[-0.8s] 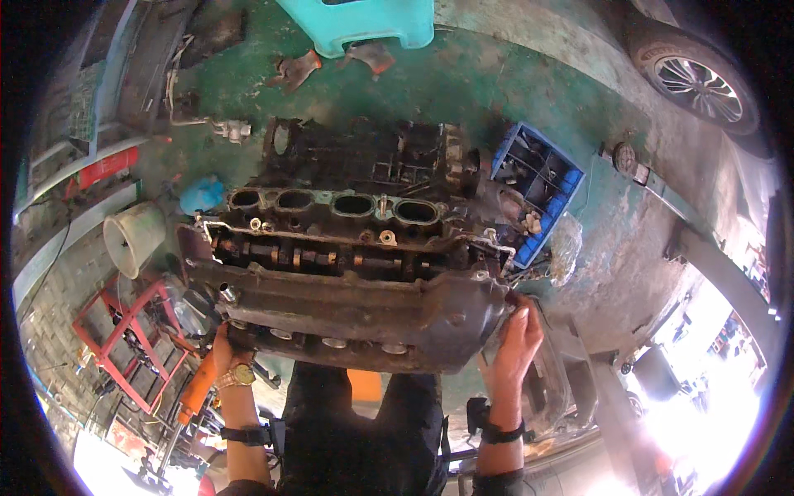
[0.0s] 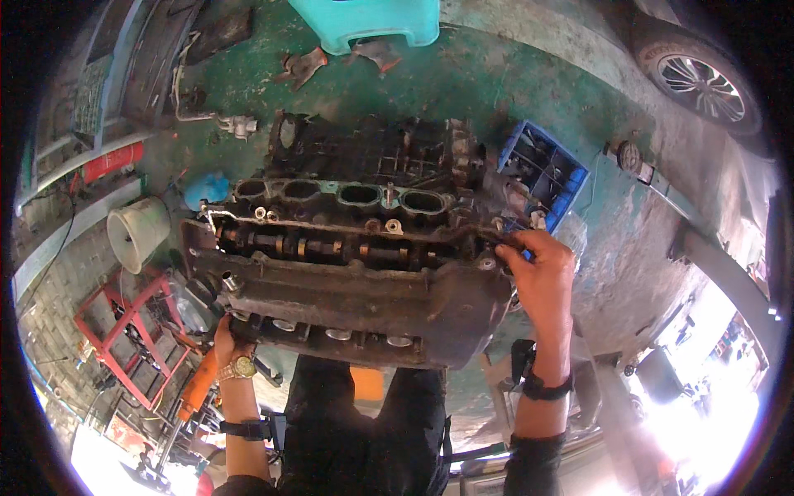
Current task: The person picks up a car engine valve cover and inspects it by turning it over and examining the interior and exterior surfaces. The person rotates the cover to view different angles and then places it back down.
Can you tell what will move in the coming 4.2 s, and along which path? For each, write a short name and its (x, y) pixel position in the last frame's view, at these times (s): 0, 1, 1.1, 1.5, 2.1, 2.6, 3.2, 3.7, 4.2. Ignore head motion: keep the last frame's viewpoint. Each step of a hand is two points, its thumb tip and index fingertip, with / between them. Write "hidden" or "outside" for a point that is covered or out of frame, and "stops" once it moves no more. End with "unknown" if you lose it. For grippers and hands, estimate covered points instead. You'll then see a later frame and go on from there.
dark engine valve cover: (354, 310) (349, 302) (348, 302) (351, 298) (355, 302) (356, 303) (340, 302) (389, 370) (501, 370)
small dark bolt: (509, 243) (565, 311) (567, 313) hidden hidden hidden hidden hidden hidden
left hand: (227, 314)/(236, 307) (225, 312)/(235, 306) (225, 312)/(234, 305) (227, 311)/(236, 303) (228, 308)/(240, 298) (223, 306)/(238, 295) (227, 307)/(240, 296) (244, 380)/(255, 364) (503, 368)/(507, 354)
right hand: (508, 250)/(517, 238) (576, 318)/(563, 314) (577, 311)/(558, 313) (532, 309)/(518, 299) (507, 313)/(503, 303) (511, 302)/(502, 297) (524, 293)/(508, 299) (548, 350)/(535, 345) (514, 416)/(525, 411)

